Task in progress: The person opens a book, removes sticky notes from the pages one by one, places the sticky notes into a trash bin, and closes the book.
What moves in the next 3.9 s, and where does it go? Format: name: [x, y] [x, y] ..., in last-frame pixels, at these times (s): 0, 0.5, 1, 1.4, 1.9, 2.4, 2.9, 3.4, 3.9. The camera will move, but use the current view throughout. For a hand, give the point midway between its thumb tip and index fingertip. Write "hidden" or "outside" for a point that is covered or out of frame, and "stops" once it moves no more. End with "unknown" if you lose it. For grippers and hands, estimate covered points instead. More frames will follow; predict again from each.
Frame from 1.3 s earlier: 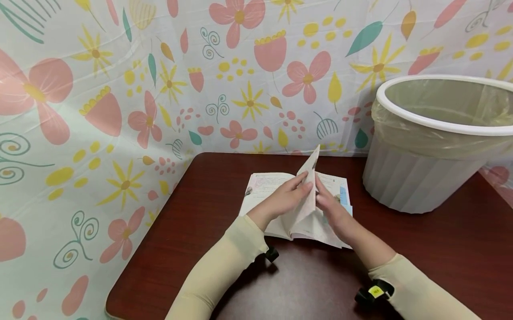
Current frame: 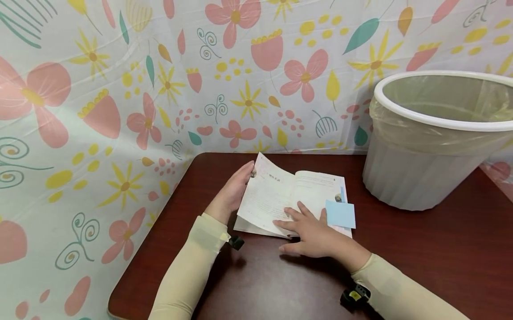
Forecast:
left hand: [263, 164] [262, 172] [268, 174] [297, 190] [327, 216] [332, 225] stops
right hand: [285, 235] [287, 235] [297, 219] [316, 206] [334, 207] [353, 204] [361, 206] [359, 207] [355, 209]

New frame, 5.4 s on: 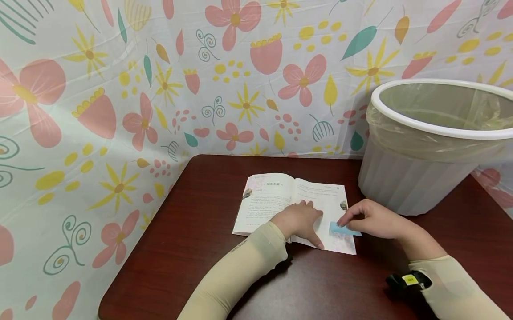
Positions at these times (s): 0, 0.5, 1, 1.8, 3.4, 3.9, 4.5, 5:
blue sticky note: [345, 229] [345, 234] [351, 234] [362, 199] hidden hidden hidden hidden
right hand: [351, 225] [352, 227] [353, 223] [372, 176] unknown

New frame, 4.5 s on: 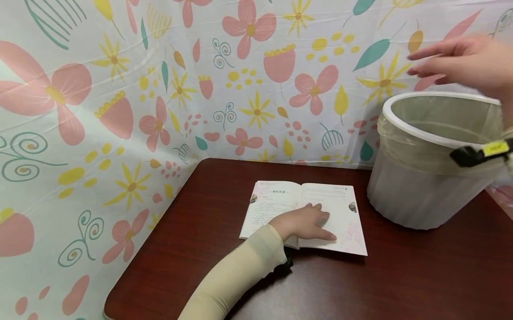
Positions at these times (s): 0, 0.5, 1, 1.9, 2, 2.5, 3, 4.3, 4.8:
paperback book: [301, 215] [301, 215] [303, 213] [295, 212] [293, 210] [283, 211] [286, 215] stops
left hand: [342, 226] [344, 219] [346, 216] [310, 174] [304, 173] [272, 171] [280, 185] [298, 201] [296, 201]
right hand: [420, 64] [355, 176] [364, 198] [313, 183] [305, 187] [287, 216] [293, 223] [313, 203] [319, 198]

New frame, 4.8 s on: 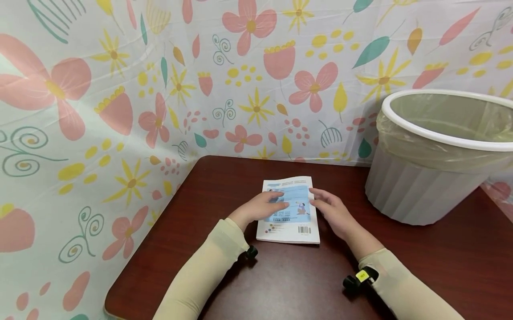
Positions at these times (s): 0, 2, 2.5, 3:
paperback book: [289, 210] hidden [321, 210] [298, 213]
left hand: [295, 198] [318, 203] [281, 194] [260, 193]

